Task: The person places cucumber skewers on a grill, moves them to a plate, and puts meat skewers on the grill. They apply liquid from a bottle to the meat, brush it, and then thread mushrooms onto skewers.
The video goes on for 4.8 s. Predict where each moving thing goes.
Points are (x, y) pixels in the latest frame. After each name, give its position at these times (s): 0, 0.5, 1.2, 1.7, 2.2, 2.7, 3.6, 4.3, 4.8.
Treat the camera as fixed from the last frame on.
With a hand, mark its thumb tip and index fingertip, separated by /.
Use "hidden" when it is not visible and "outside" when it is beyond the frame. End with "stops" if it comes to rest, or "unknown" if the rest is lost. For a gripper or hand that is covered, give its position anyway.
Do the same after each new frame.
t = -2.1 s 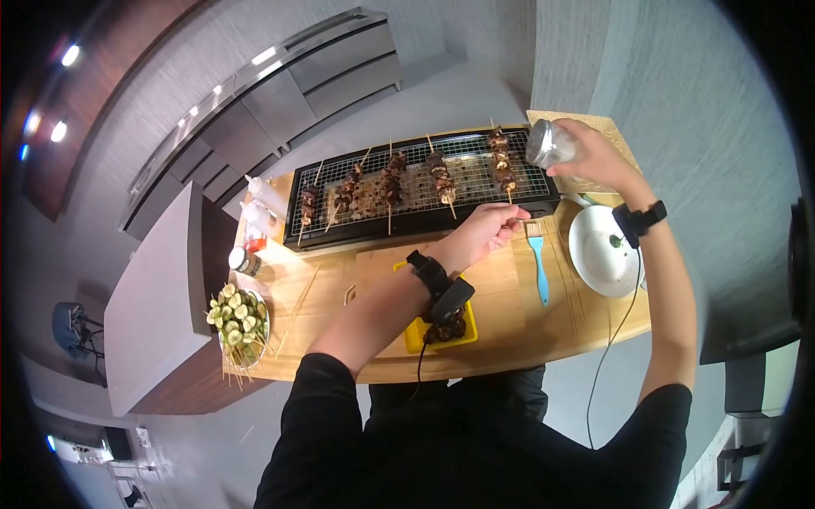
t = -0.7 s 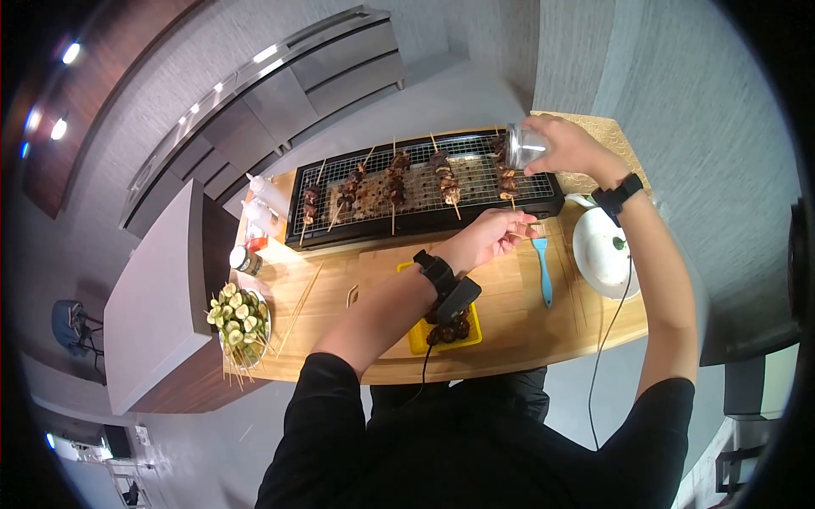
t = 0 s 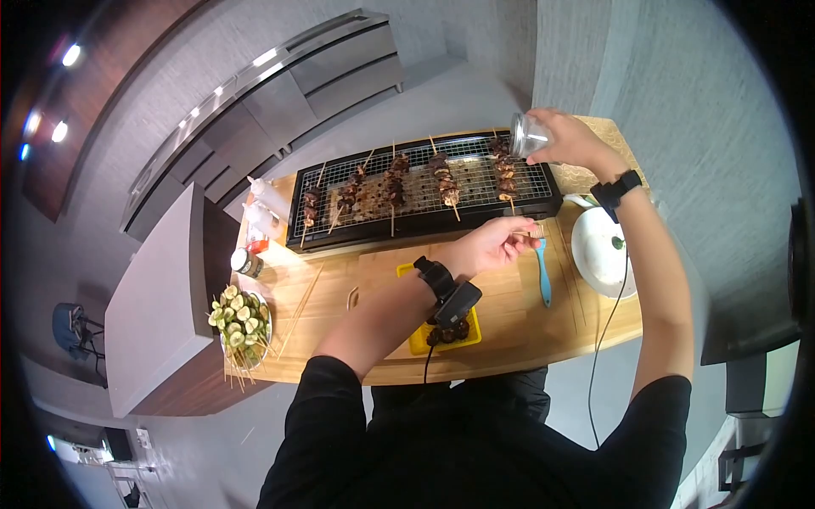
glass seasoning shaker with metal lid: (531, 135) (537, 171) (391, 282) (263, 267) (263, 259) (261, 256) (264, 253) stops
left hand: (532, 222)/(541, 231) (523, 259)/(537, 251) (412, 324)/(374, 253) (285, 269)/(256, 261) (281, 256)/(256, 255) (277, 253)/(254, 256) (281, 253)/(254, 255) (283, 256)/(261, 254) (360, 300)/(355, 289)
right hand: (535, 162)/(532, 117) (532, 196)/(541, 142) (412, 320)/(402, 252) (429, 313)/(414, 264) (465, 315)/(455, 279) (471, 313)/(460, 285) (468, 299)/(458, 275) (469, 299)/(459, 276) (476, 291)/(469, 273)

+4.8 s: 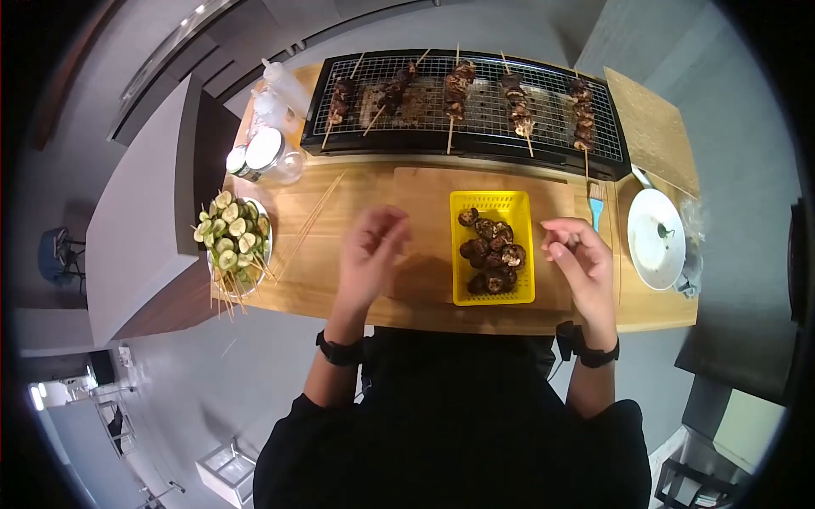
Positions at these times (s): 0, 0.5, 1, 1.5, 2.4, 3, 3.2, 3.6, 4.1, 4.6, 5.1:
bamboo skewer: hidden (624, 232) (624, 232) (628, 249) (602, 120) (534, 130) (516, 142) (500, 163) (487, 154) (483, 162) (492, 163)
brown shiitake mushroom: hidden hidden hidden hidden (482, 161) (419, 122) (407, 124) (407, 119) (414, 122) (422, 119) (438, 131)
left hand: (401, 228)/(394, 212) (444, 242)/(442, 238) (437, 239)/(435, 236) (486, 255)/(487, 242) (490, 175)/(479, 147) (411, 128)/(414, 103) (387, 126)/(404, 102) (387, 121)/(407, 100) (391, 119)/(415, 103) (402, 125)/(419, 104) (440, 144)/(437, 105)
right hand: (551, 249)/(549, 227) (611, 250)/(616, 237) (620, 290)/(625, 290) (617, 300)/(622, 299) (577, 200)/(582, 194) (557, 214)/(551, 203) (560, 212)/(552, 207) (551, 220)/(544, 209) (552, 217)/(547, 207) (551, 217)/(545, 207) (562, 209)/(554, 203)

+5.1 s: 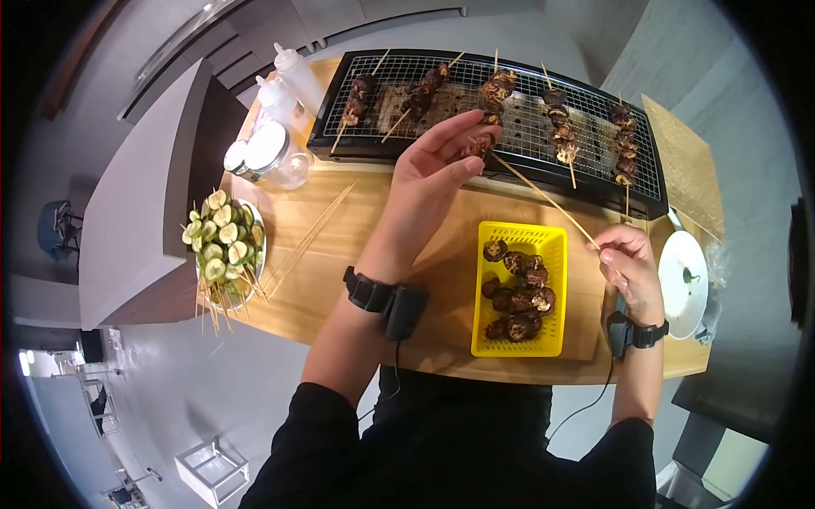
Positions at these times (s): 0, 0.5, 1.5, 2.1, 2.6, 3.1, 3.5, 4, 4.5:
bamboo skewer: (544, 196) (536, 201) (629, 157) (630, 156) (602, 144) (550, 170) (538, 183) stops
brown shiitake mushroom: (478, 146) (524, 193) (630, 222) (627, 218) (623, 221) (604, 230) (594, 235) (589, 233) (588, 232)
brown shiitake mushroom: (542, 299) (542, 299) (544, 303) (546, 303) (492, 151) (450, 124) (452, 129) (453, 129) (464, 135)
left hand: (479, 164)/(478, 115) (523, 218)/(528, 153) (544, 318)/(555, 298) (544, 307)/(547, 296) (490, 163)/(483, 138) (452, 147)/(437, 118) (463, 149)/(443, 121) (461, 148)/(443, 124) (472, 159)/(456, 131)
right hand: (603, 253)/(594, 244) (595, 253)/(584, 251) (635, 226)/(626, 231) (636, 226)/(631, 241) (633, 227)/(630, 237) (620, 231)/(615, 246) (611, 235)/(605, 252) (604, 237)/(598, 253) (604, 237)/(596, 252)

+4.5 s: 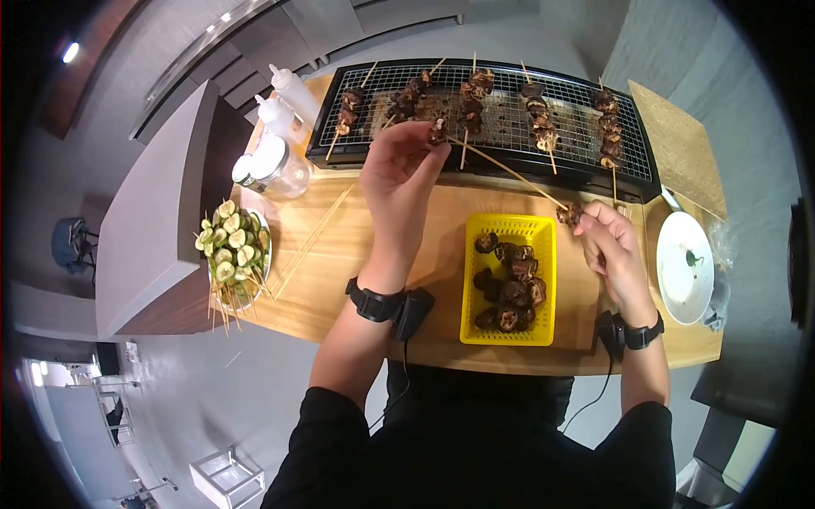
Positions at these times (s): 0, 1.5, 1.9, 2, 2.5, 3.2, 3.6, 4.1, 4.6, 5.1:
bamboo skewer: (514, 173) (535, 132) (535, 132) (535, 132) (534, 135) (515, 168) (513, 173) (513, 174) (514, 176) (517, 188)
brown shiitake mushroom: (569, 214) (595, 204) (596, 204) (596, 204) (594, 203) (582, 218) (579, 218) (579, 217) (578, 217) (575, 223)
brown shiitake mushroom: (438, 132) (582, 196) (582, 197) (582, 197) (581, 196) (569, 213) (566, 213) (566, 213) (564, 212) (560, 218)
brown shiitake mushroom: hidden hidden (518, 251) (517, 253) (519, 249) (429, 135) (420, 128) (425, 128) (435, 134) (502, 179)
left hand: (444, 152)/(427, 128) (525, 273)/(532, 263) (520, 261)/(529, 248) (518, 263)/(530, 252) (516, 259)/(533, 243) (405, 143)/(422, 114) (401, 140)/(412, 109) (410, 145)/(410, 113) (423, 151)/(416, 108) (498, 198)/(491, 135)
right hand: (586, 217)/(579, 233) (605, 210)/(598, 223) unknown

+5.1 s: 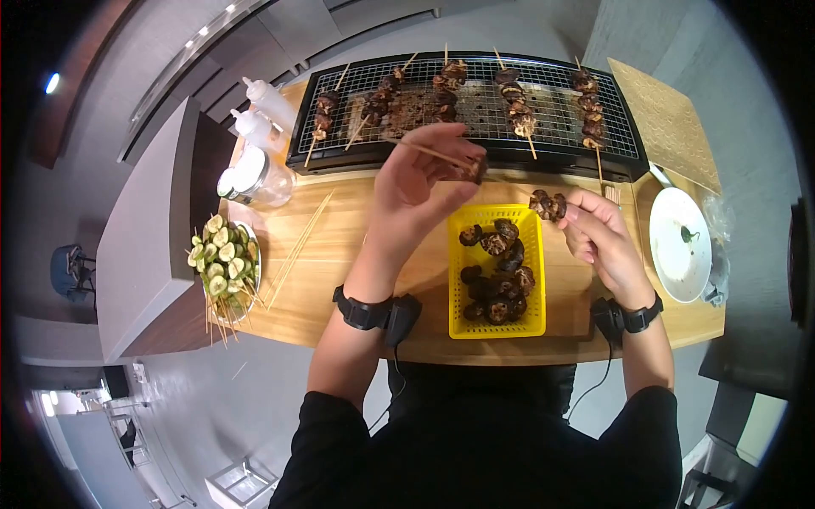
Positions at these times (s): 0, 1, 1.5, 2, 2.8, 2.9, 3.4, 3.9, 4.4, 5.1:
bamboo skewer: (494, 177) (501, 129) (498, 129) (503, 128) (505, 129) (504, 127) (507, 139) (487, 165) stops
brown shiitake mushroom: (558, 207) (580, 195) (578, 193) (580, 192) (583, 194) (584, 194) (582, 198) (571, 205) (568, 206) (564, 206)
brown shiitake mushroom: (542, 204) (567, 191) (565, 190) (568, 189) (570, 190) (571, 190) (570, 195) (556, 202) (552, 201) (549, 202)
brown shiitake mushroom: (475, 169) (553, 177) (550, 176) (553, 175) (555, 175) (556, 176) (555, 182) (540, 196) (536, 194) (531, 194)
brown shiitake mushroom: (511, 256) (511, 256) (511, 257) (512, 258) (519, 234) (512, 216) (404, 142) (378, 133) (379, 131) (378, 126)
left hand: (473, 189)/(460, 126) (514, 262)/(527, 240) (506, 268)/(524, 247) (506, 269)/(523, 249) (512, 255)/(516, 216) (509, 238)/(504, 190) (356, 140)/(401, 124) (337, 140)/(373, 116) (345, 143)/(360, 110) (352, 140)/(351, 107)
right hand: (569, 208)/(564, 225) (590, 197)/(586, 213) (588, 195)/(584, 212) (588, 196)/(585, 210) (592, 196)/(589, 211) (593, 196)/(590, 211) (590, 197)/(584, 211) (582, 203)/(584, 220) (579, 204)/(578, 221) (575, 206)/(574, 223)

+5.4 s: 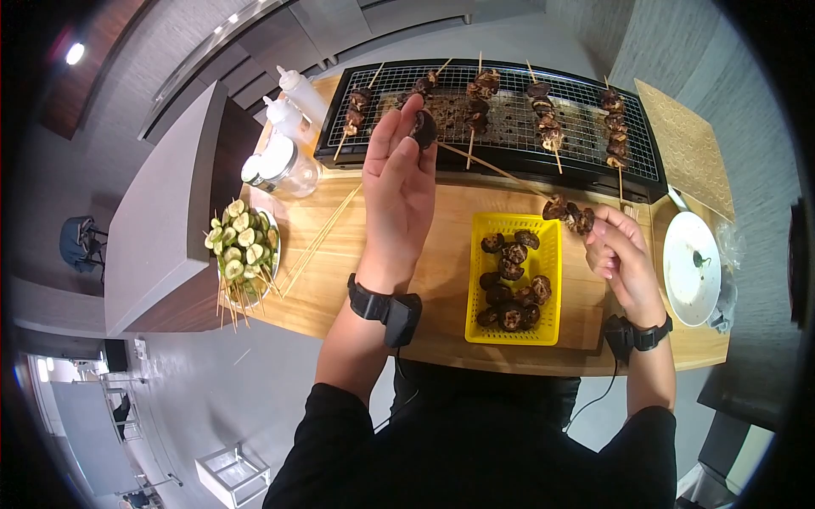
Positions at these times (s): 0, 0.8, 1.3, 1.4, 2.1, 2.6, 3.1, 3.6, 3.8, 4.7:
bamboo skewer: (512, 178) (512, 179) (514, 178) (515, 178) (521, 174) (519, 174) (520, 177) (519, 175) (518, 175) (554, 158)
brown shiitake mushroom: (586, 221) (584, 218) (588, 217) (589, 217) (591, 215) (587, 217) (591, 221) (586, 218) (585, 218) (598, 202)
brown shiitake mushroom: (570, 216) (570, 213) (575, 214) (576, 214) (578, 210) (576, 209) (578, 216) (575, 210) (573, 211) (588, 195)
brown shiitake mushroom: (554, 207) (554, 206) (559, 207) (558, 207) (562, 202) (561, 199) (561, 208) (560, 202) (559, 201) (579, 186)
left hand: (398, 141)/(395, 105) (408, 144)/(409, 117) (420, 150)/(414, 124) (419, 149)/(416, 123) (415, 145)/(420, 113) (414, 147)/(419, 115) (417, 147)/(422, 113) (417, 148)/(417, 124) (417, 147)/(418, 121) (436, 154)/(415, 112)
right hand: (597, 221)/(595, 239) (597, 219)/(593, 235) (601, 216)/(596, 234) (602, 216)/(597, 234) (603, 216)/(600, 232) (600, 217)/(594, 231) (599, 219)/(595, 238) (597, 217)/(590, 232) (597, 219)/(591, 233) (608, 204)/(605, 214)

